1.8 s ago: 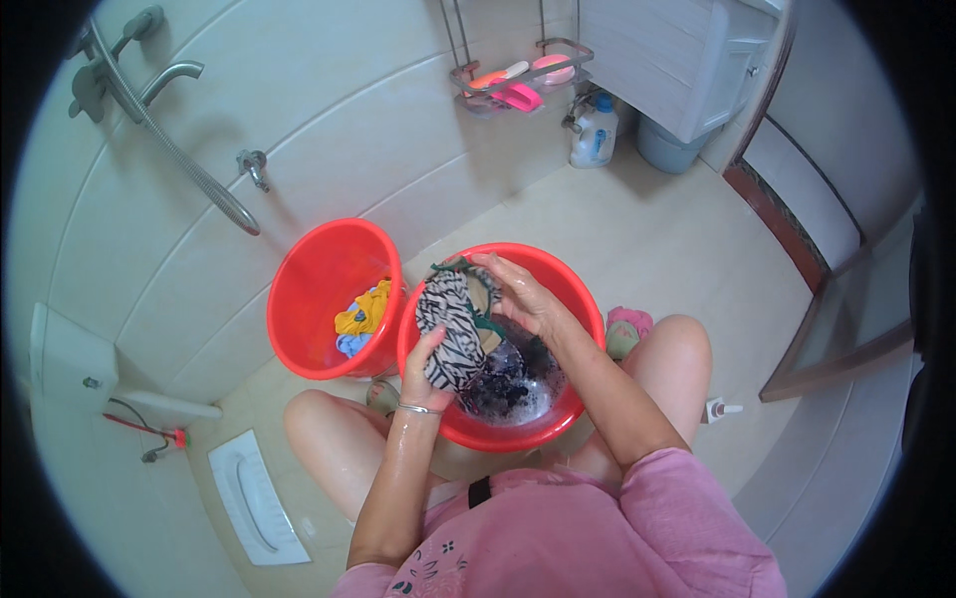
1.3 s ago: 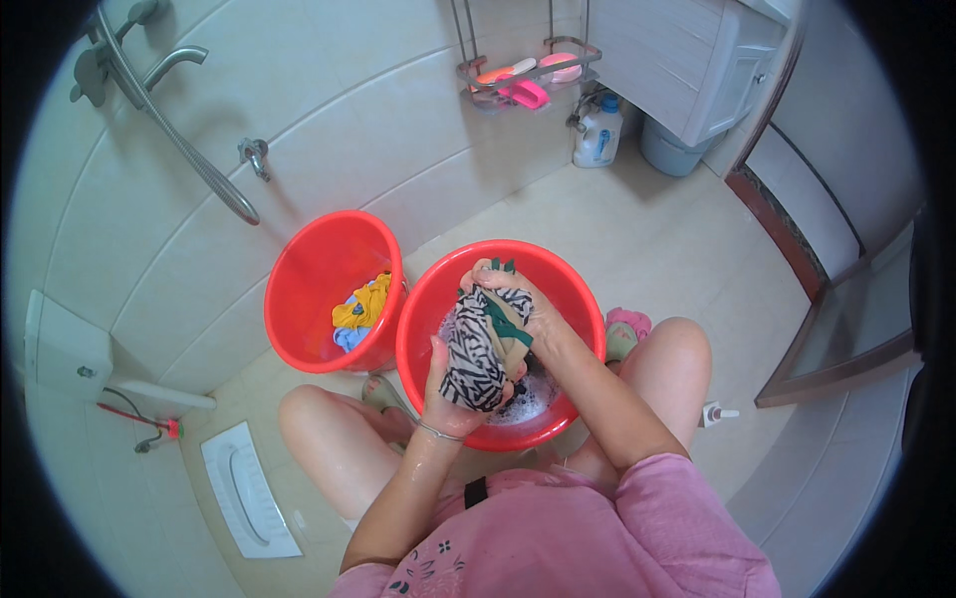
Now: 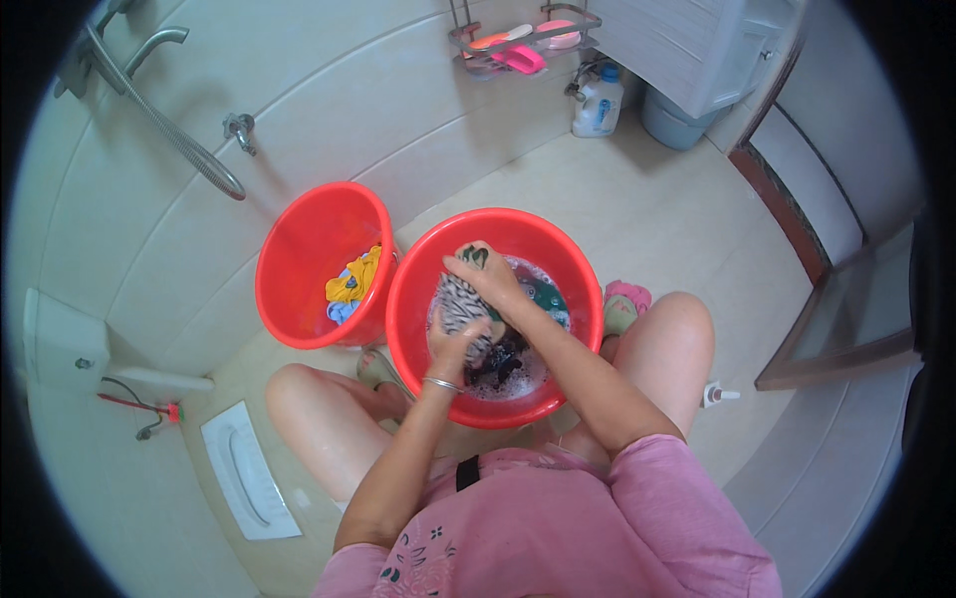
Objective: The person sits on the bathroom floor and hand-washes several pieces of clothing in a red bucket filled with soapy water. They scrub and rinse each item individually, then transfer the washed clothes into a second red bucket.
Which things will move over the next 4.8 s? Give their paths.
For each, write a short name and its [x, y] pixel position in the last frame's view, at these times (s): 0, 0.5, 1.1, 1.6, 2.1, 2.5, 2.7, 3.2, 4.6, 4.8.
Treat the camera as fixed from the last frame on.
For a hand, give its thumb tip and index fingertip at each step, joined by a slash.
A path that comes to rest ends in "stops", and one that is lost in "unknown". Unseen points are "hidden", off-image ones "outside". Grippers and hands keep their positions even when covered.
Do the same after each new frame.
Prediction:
zebra-print garment: [466, 303] [317, 280] [348, 285] stops
black garment with white and red stripes: [500, 363] [500, 363] [482, 329] [449, 330] [478, 310] [483, 342] [469, 340] [469, 310] [446, 311] [444, 293]
left hand: [480, 319]/[458, 298] [344, 264]/[341, 264] [436, 305]/[440, 308] [438, 303]/[469, 298] [462, 310]/[434, 291] [465, 343]/[452, 312] [452, 323]/[441, 297] [443, 316]/[420, 278] [367, 284]/[365, 281] [360, 280]/[358, 273]
right hand: [450, 259]/[459, 259] [493, 351]/[478, 313] [496, 300]/[500, 295] [410, 376]/[422, 367] [514, 257]/[525, 263] [519, 271]/[523, 262] [493, 343]/[497, 314] [503, 267]/[494, 265] [516, 285]/[523, 280] [546, 229]/[544, 229]

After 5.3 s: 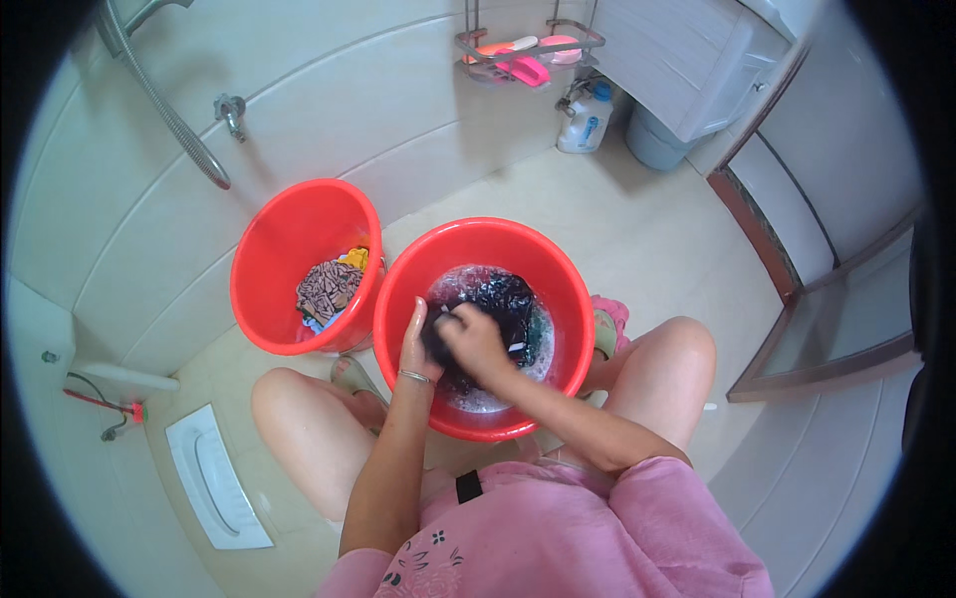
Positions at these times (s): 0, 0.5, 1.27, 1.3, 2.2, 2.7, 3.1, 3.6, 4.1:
black garment with white and red stripes: [481, 326] [484, 336] [435, 142] [438, 134] [481, 348] [483, 342] [451, 337] [457, 342] [476, 317]
left hand: [410, 302]/[436, 293] [447, 298]/[467, 292] [398, 2]/outside outside [461, 322]/[429, 317] [450, 309]/[439, 317] [423, 305]/[461, 309] [435, 310]/[455, 306] [433, 303]/[417, 303]
right hand: [444, 324]/[446, 318] [474, 273]/[485, 275] [466, 340]/[443, 275] [467, 334]/[445, 272] [503, 324]/[496, 293] [496, 308]/[497, 288] [413, 370]/[425, 353] [411, 367]/[423, 357] [494, 299]/[503, 270]

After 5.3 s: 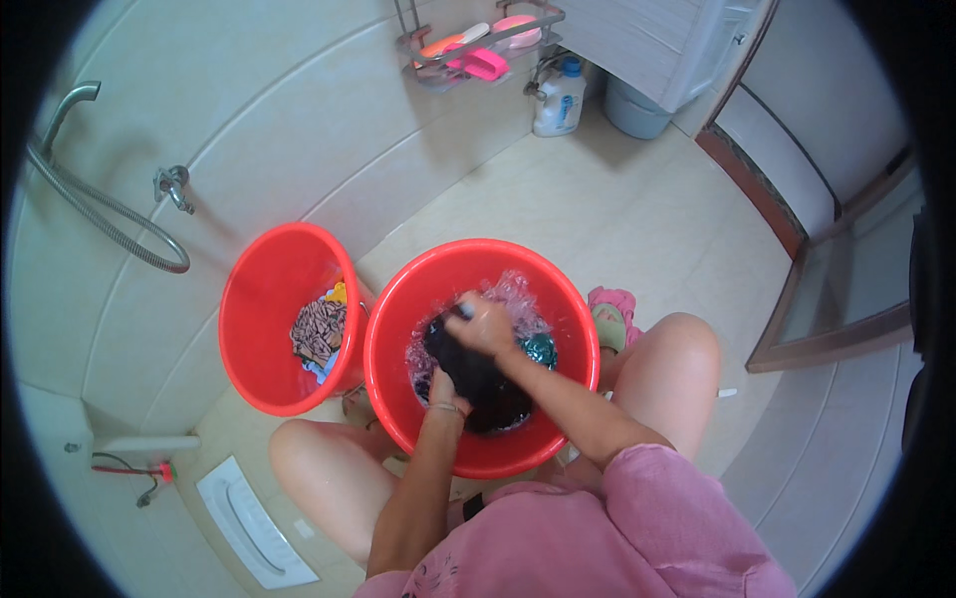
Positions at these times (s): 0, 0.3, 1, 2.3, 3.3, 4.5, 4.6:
black garment with white and red stripes: [478, 374] [449, 361] [481, 375] [452, 360] [485, 369] [465, 361] [454, 360]
left hand: [447, 344]/[468, 337] [418, 333]/[441, 329] [466, 346]/[447, 341] [427, 346]/[443, 341] [448, 339]/[449, 337] [491, 366]/[473, 344] [478, 358]/[459, 336]
right hand: [450, 320]/[461, 312] [420, 383]/[428, 370] [494, 361]/[490, 328] [416, 403]/[424, 386] [496, 342]/[490, 322] [428, 317]/[428, 297] [414, 343]/[409, 305]

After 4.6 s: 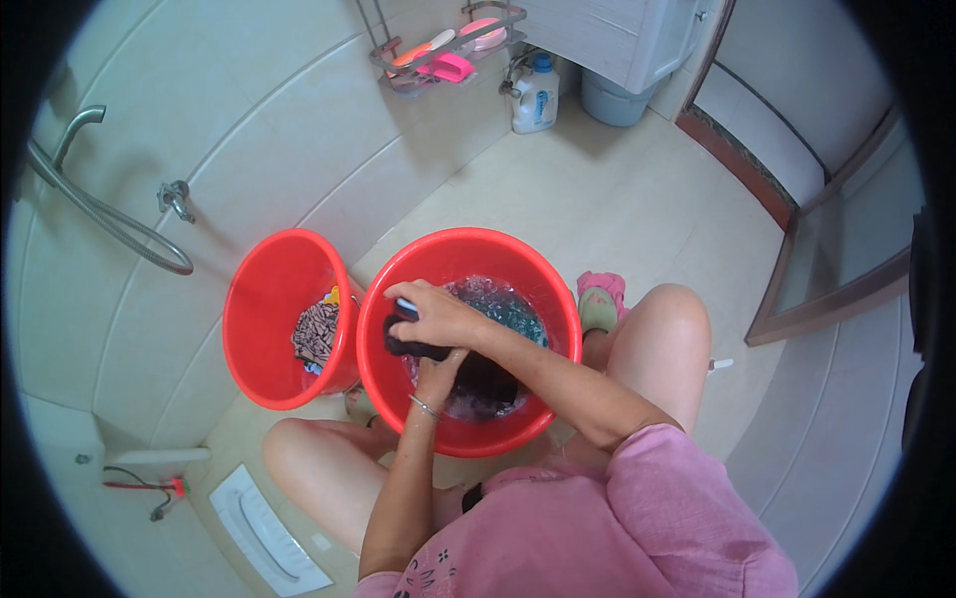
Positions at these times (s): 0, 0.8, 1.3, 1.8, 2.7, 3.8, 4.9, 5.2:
black garment with white and red stripes: [441, 344] [425, 303] [430, 343] [425, 350] [412, 350] [443, 334] [453, 324] [453, 326]
left hand: [465, 341]/[447, 323] [399, 317]/[397, 309] [429, 338]/[433, 342] [421, 335]/[439, 322] [422, 338]/[429, 334] [429, 331]/[444, 340] [400, 335]/[410, 325] [412, 330]/[427, 329]
right hand: [400, 327]/[394, 293] [487, 291]/[489, 273] [487, 330]/[475, 322] [408, 407]/[410, 391] [424, 368]/[429, 365] [468, 321]/[456, 307] [496, 336]/[491, 300] [498, 317]/[491, 295]

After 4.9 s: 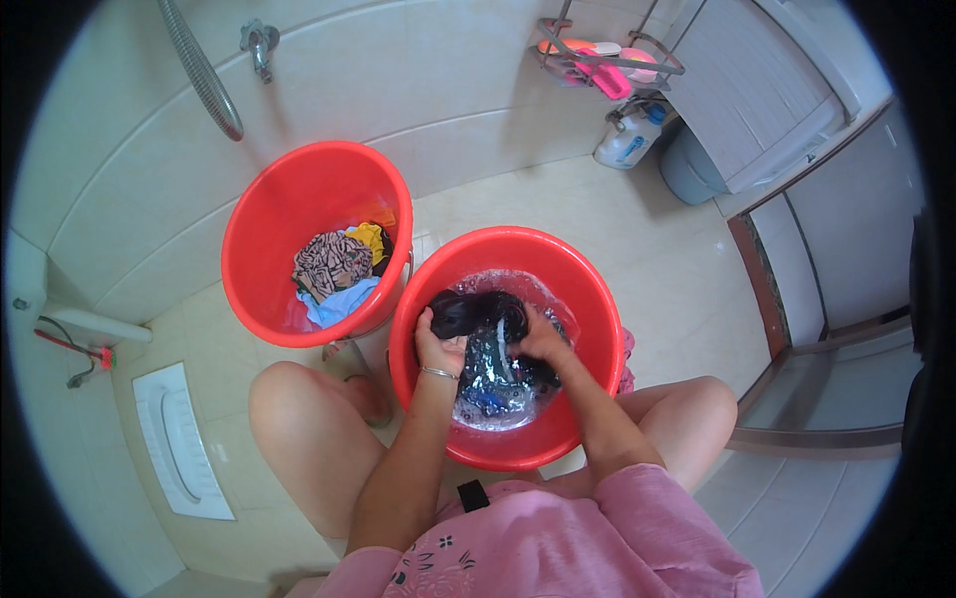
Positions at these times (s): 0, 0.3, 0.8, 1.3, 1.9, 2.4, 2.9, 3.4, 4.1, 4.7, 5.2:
black garment with white and red stripes: [481, 318] [481, 320] [450, 331] [453, 330] [466, 337] [461, 337] [458, 335] [488, 326] [470, 335] [472, 349] [498, 365]
left hand: [427, 308]/[439, 301] [443, 308]/[453, 312] [474, 314]/[491, 319] [459, 320]/[474, 324] [463, 307]/[456, 313] [466, 317]/[475, 321] [467, 326]/[480, 324] [458, 302]/[445, 303] [470, 318]/[492, 318] [461, 322]/[476, 329] [541, 345]/[537, 338]
right hand: [515, 346]/[523, 309] [527, 330]/[527, 305] [461, 361]/[463, 342] [447, 358]/[457, 350] [517, 335]/[511, 322] [438, 385]/[438, 365] [450, 356]/[465, 356] [526, 296]/[531, 292] [443, 371]/[451, 360] [443, 381]/[454, 382] [527, 357]/[532, 315]

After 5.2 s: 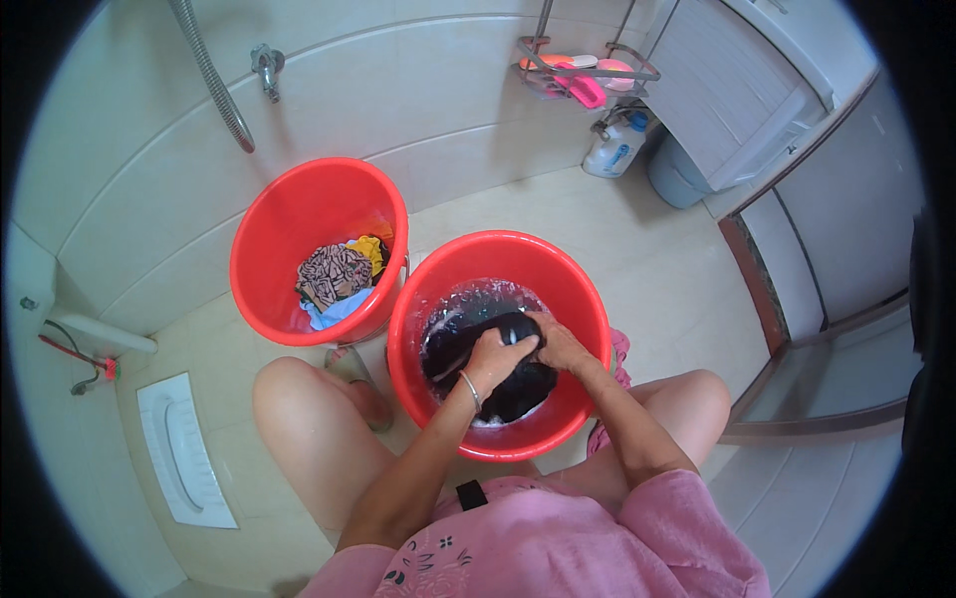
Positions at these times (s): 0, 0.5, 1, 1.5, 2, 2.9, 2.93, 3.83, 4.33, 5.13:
black garment with white and red stripes: [493, 363] [517, 344] [484, 326] [485, 339] [460, 357] [491, 369] [492, 369] [493, 345] [467, 314] [474, 336]
left hand: [531, 340]/[528, 334] [537, 366]/[540, 331] [468, 332]/[443, 306] [477, 335]/[452, 323] [447, 312]/[468, 313] [484, 340]/[460, 325] [479, 331]/[459, 320] [464, 297]/[456, 289] [502, 317]/[486, 293] [460, 324]/[459, 326]
right hand: [521, 357]/[524, 317] [521, 306]/[511, 293] [515, 321]/[512, 286] [506, 345]/[506, 318] [427, 402]/[430, 364] [506, 349]/[499, 329] [509, 345]/[504, 326] [514, 291]/[527, 296] [474, 315]/[479, 263] [503, 359]/[514, 319]

